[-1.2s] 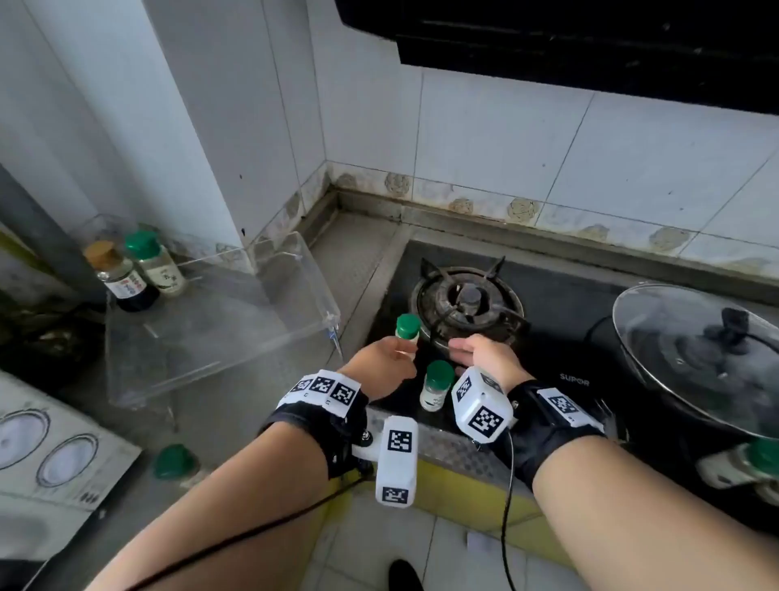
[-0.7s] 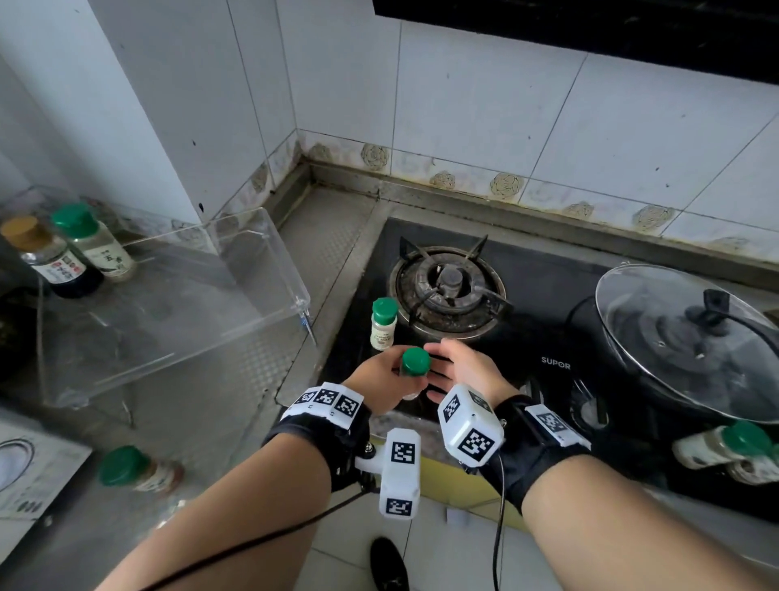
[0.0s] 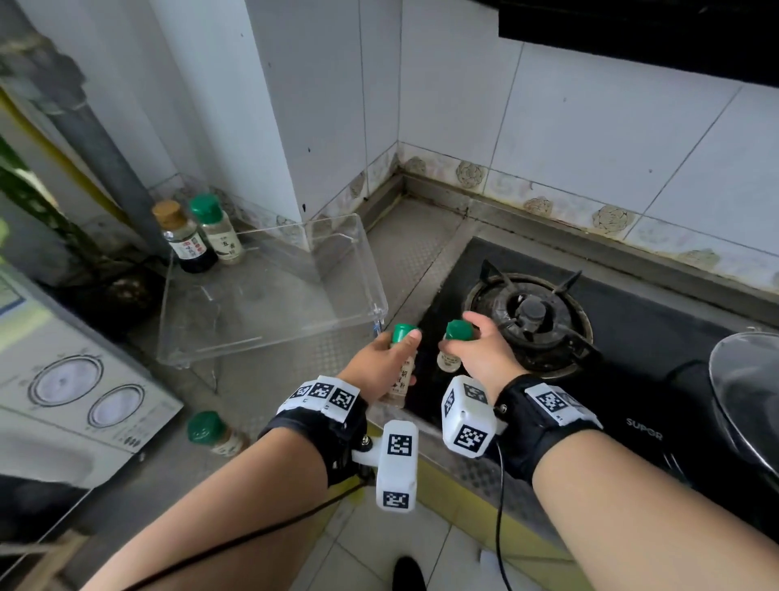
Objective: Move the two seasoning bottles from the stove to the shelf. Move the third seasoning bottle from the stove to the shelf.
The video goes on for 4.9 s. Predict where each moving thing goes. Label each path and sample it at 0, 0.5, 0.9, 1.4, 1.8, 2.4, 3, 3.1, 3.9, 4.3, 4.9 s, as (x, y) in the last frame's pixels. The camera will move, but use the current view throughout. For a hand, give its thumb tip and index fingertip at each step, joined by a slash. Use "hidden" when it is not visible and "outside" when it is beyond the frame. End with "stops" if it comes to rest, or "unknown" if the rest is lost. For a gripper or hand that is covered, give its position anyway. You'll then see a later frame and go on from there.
green-capped seasoning bottle: (400, 363) (401, 349) (335, 281) (204, 279) (177, 275) (184, 275) (235, 254) (252, 243) (281, 222) stops
green-capped seasoning bottle: (454, 345) (454, 321) (386, 265) (272, 219) (246, 224) stops
left hand: (418, 330)/(403, 332) (420, 310)/(418, 320) (346, 244)/(355, 259) (198, 239)/(211, 246) (165, 237)/(176, 242) (176, 241)/(183, 241) (226, 225)/(240, 229) (209, 224)/(225, 233) (182, 275)/(202, 273) (175, 280)/(194, 274) (159, 331)/(175, 329)
right hand: (442, 340)/(464, 311) (451, 295)/(453, 293) (386, 234)/(388, 241) (261, 209)/(269, 189) (230, 216)/(235, 195) (234, 215)/(261, 192) (237, 274)/(237, 263) (246, 262)/(246, 250) (275, 237)/(280, 221) (260, 243)/(270, 242) (186, 430)/(191, 399)

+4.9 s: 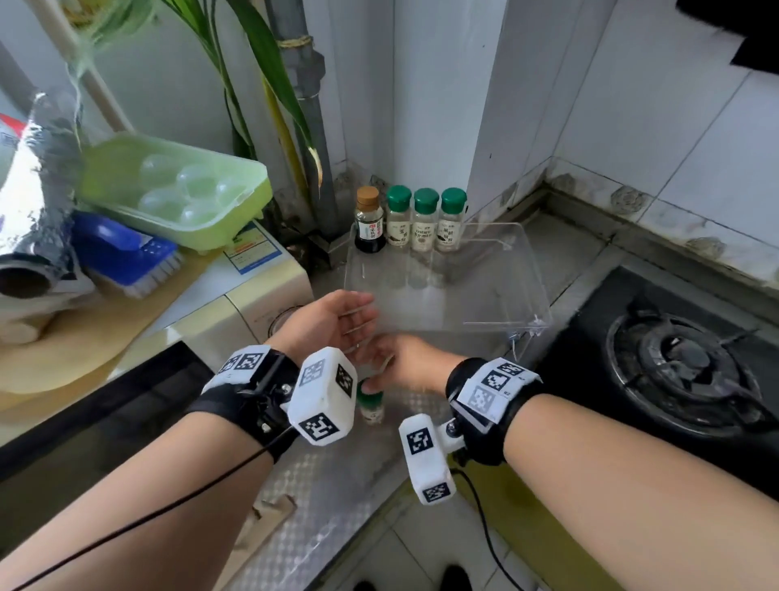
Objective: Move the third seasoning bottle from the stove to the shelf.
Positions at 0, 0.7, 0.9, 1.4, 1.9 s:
green-capped bottle of reddish-brown spice: (371, 401) (391, 350) (420, 322) (449, 261) (486, 222)
left hand: (360, 299)/(375, 300) (387, 333)/(404, 341) (409, 328)/(421, 326) (433, 275)/(441, 270) (425, 240)/(432, 233)
right hand: (363, 390)/(361, 363) (391, 320)/(400, 314) (424, 284)/(431, 284) (443, 277)/(437, 262) (473, 239)/(478, 224)

